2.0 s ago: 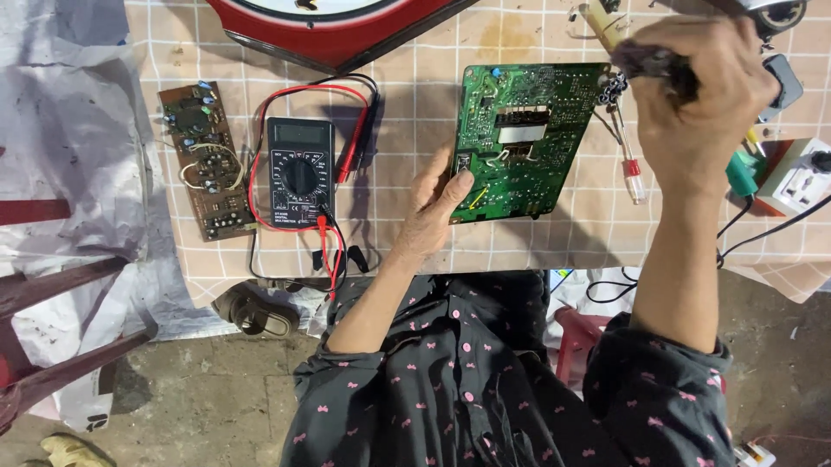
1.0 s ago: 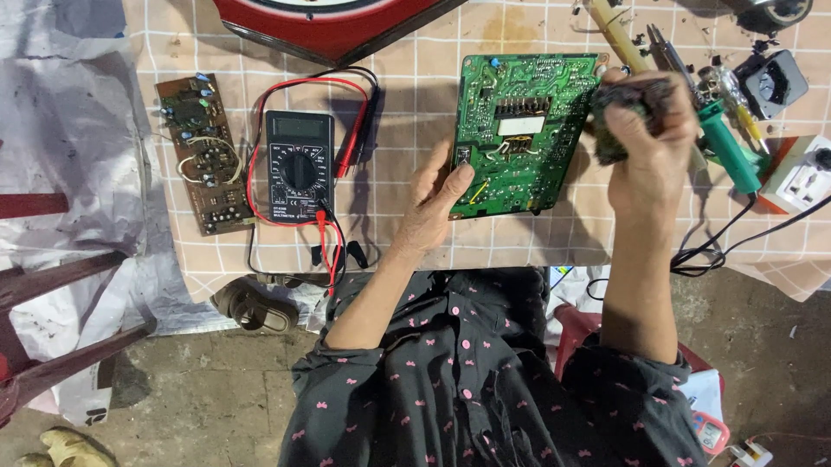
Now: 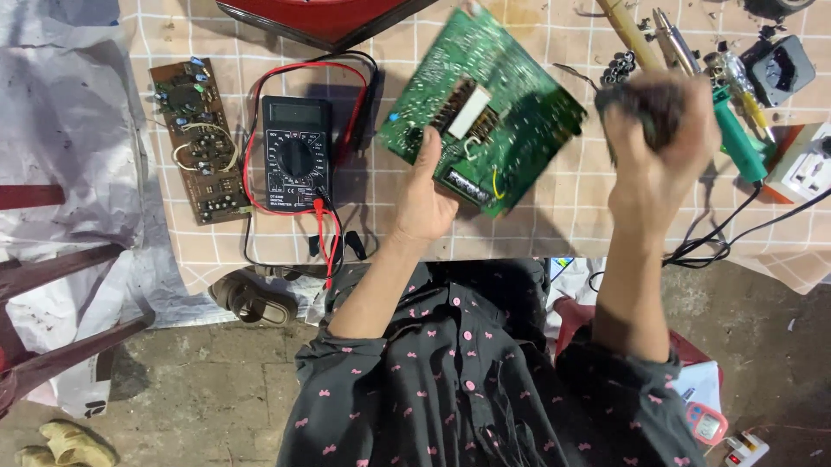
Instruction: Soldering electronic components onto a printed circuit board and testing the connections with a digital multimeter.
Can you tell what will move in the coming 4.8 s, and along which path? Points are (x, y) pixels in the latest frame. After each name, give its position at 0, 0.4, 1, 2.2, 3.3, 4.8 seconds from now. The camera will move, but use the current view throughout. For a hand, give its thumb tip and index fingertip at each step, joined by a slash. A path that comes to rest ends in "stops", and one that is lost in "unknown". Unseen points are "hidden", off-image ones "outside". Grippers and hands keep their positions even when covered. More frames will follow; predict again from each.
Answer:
green circuit board: (484, 112) (486, 124) (482, 148) (454, 143) (471, 148) (478, 153)
dark scouring pad: (643, 114) (543, 239) (510, 249) (493, 255) (566, 216) (596, 200)
left hand: (429, 131)/(462, 115) (492, 216)/(444, 184) (481, 235)/(450, 218) (427, 238)/(427, 200) (413, 210)/(430, 167) (420, 211)/(436, 171)
right hand: (619, 105)/(637, 90) (531, 215)/(545, 220) (502, 236)/(507, 228) (490, 232)/(485, 237) (549, 196)/(565, 195) (572, 177)/(588, 176)

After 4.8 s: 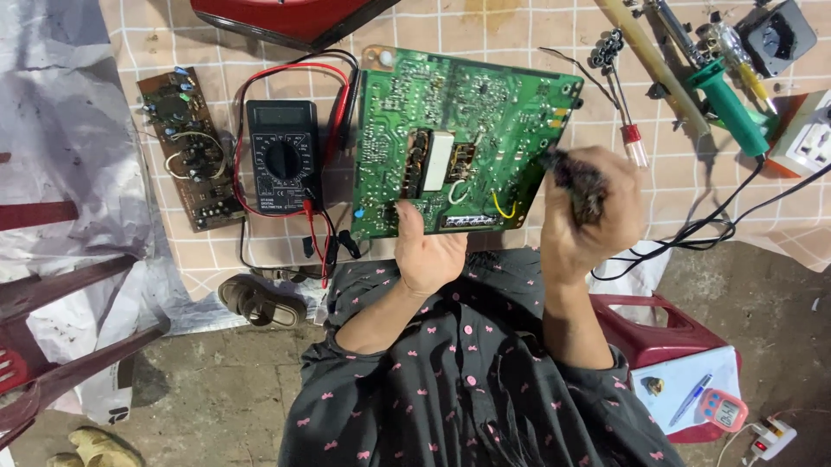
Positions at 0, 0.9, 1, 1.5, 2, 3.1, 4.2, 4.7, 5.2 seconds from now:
green circuit board: (462, 144) (479, 171) (475, 167) (473, 161) (464, 154) (472, 156) (467, 145) (463, 144) (449, 147)
dark scouring pad: (578, 184) (557, 183) (535, 198) (533, 187) (517, 202) (622, 115) (638, 118) (617, 118) (606, 186)
left hand: (408, 207)/(422, 165) (451, 244)/(448, 228) (451, 239)/(445, 225) (448, 232)/(435, 226) (434, 224)/(440, 197) (421, 214)/(452, 180) (408, 203)/(451, 188) (404, 199)/(433, 161) (391, 206)/(405, 162)
right hand: (553, 162)/(568, 160) (527, 164)/(550, 157) (506, 190)/(530, 173) (515, 176)/(527, 164) (501, 186)/(507, 174) (601, 86)/(623, 88) (613, 105)/(641, 88) (588, 99)/(612, 91) (574, 167)/(597, 164)

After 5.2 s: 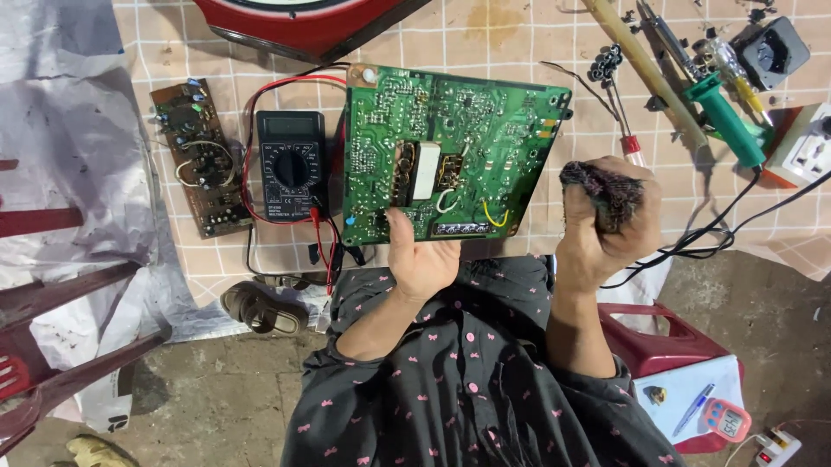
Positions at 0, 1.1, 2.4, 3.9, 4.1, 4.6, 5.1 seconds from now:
green circuit board: (452, 156) (454, 158) (425, 159) (454, 183) (460, 187) (463, 189) (466, 180)
dark scouring pad: (605, 193) (566, 199) (525, 230) (524, 261) (530, 266) (535, 266) (535, 260)
left hand: (395, 213)/(409, 170) (401, 216)/(411, 174) (381, 221)/(399, 179) (412, 245)/(426, 203) (415, 248)/(441, 207) (403, 245)/(449, 223) (417, 239)/(435, 202)
right hand: (574, 175)/(597, 172) (541, 178)/(557, 175) (497, 214)/(516, 201) (498, 221)/(505, 224) (503, 226)/(505, 229) (507, 221)/(508, 227) (501, 218)/(511, 221)

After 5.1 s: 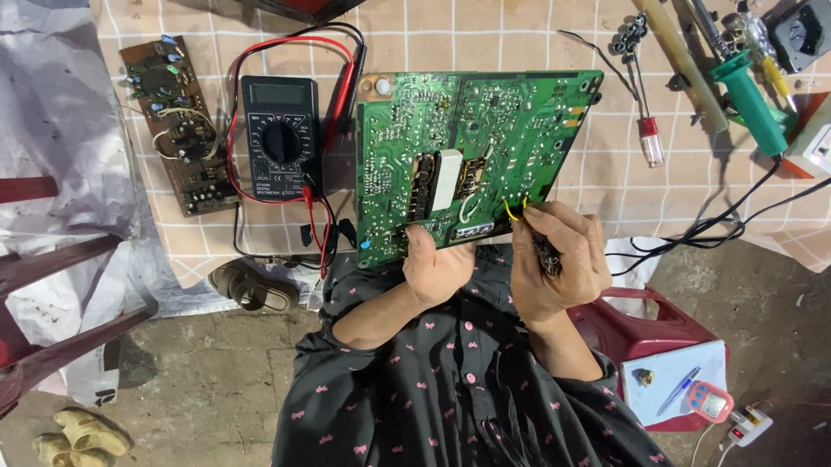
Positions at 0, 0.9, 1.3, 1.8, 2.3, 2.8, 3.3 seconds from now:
green circuit board: (473, 162) (468, 116) (459, 99) (461, 88) (479, 59) stops
dark scouring pad: (545, 252) (560, 222) (600, 165) (604, 167) (615, 167) (618, 159) (618, 159)
red-handled screwdriver: (645, 118) (645, 118) (645, 118) (645, 118) (645, 118) (652, 109) (685, 103)
left hand: (417, 224)/(438, 184) (419, 186)/(442, 158) (415, 123)/(427, 109) (424, 108)/(434, 99) (431, 91)/(392, 62) (473, 130)/(483, 116) (469, 127)/(478, 127)
right hand: (514, 207)/(525, 211) (528, 192)/(549, 188) (573, 139)/(601, 123) (580, 151)/(614, 124) (639, 159)/(647, 122) (648, 124)/(662, 115) (686, 111)/(696, 121)

